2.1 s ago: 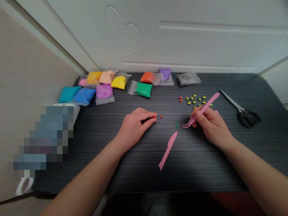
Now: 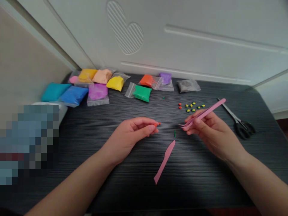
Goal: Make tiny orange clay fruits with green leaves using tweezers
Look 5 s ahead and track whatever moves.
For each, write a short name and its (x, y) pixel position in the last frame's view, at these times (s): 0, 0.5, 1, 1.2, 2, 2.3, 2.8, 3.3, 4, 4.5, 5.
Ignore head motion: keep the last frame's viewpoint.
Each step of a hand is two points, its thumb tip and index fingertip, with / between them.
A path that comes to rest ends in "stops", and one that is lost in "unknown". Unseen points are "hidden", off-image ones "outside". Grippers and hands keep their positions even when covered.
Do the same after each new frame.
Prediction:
pink curved tweezers: (203, 115) (194, 127) (197, 133) (198, 133) (198, 134) (198, 134) (237, 108) hidden hidden hidden hidden
tiny orange clay fruit: (156, 125) (175, 163) hidden hidden hidden hidden (166, 128) hidden hidden hidden hidden
left hand: (154, 128)/(157, 125) (172, 167)/(179, 167) (168, 163)/(175, 161) (168, 164)/(174, 162) (168, 165)/(175, 160) (167, 165)/(175, 161) (167, 132)/(170, 127) unknown
right hand: (195, 121)/(192, 119) (187, 140)/(181, 128) (185, 144)/(179, 137) (184, 144)/(178, 138) (184, 144)/(178, 139) (185, 144)/(179, 139) (212, 127)/(214, 114) unknown

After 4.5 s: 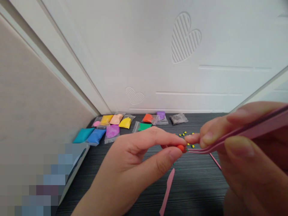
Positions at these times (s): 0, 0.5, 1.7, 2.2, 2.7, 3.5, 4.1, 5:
tiny orange clay fruit: (180, 148) (182, 149) (176, 141) (177, 145) (172, 145) (173, 147) (178, 152) (176, 152)
left hand: (176, 153)/(195, 143) (182, 152)/(195, 145) (178, 142)/(177, 133) (181, 148)/(178, 140) (176, 149)/(173, 138) (179, 153)/(176, 142) (184, 153)/(190, 145) unknown

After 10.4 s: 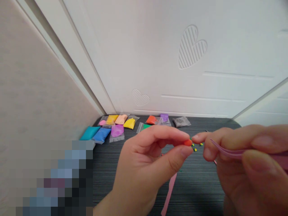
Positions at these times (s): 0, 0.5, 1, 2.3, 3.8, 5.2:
tiny orange clay fruit: (188, 143) (194, 146) (191, 141) (185, 136) (194, 146) hidden
tiny green clay leaf: hidden (196, 141) hidden (185, 132) (198, 143) hidden
left hand: (187, 151)/(188, 139) (200, 153)/(201, 143) (189, 147)/(192, 137) (182, 136)/(183, 128) (193, 148)/(204, 143) (180, 134)/(179, 132)

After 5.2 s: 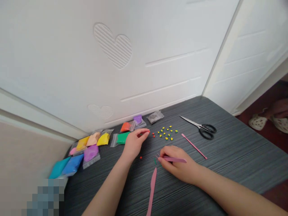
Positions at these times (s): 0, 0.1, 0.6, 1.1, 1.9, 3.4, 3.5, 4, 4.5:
left hand: (149, 133)/(150, 130) (150, 131)/(151, 130) (152, 130)/(153, 130) (152, 132)/(153, 130) (149, 131)/(150, 129) (103, 162)/(91, 143) (92, 164)/(88, 145) (125, 160)/(127, 150) (141, 161)/(144, 157)
right hand: (162, 160)/(162, 160) (162, 159)/(162, 160) (162, 160)/(161, 159) (162, 158)/(162, 158) (164, 155)/(163, 156) (162, 139)/(158, 122) (158, 133)/(159, 113) (158, 134)/(157, 128) (154, 151)/(151, 151)

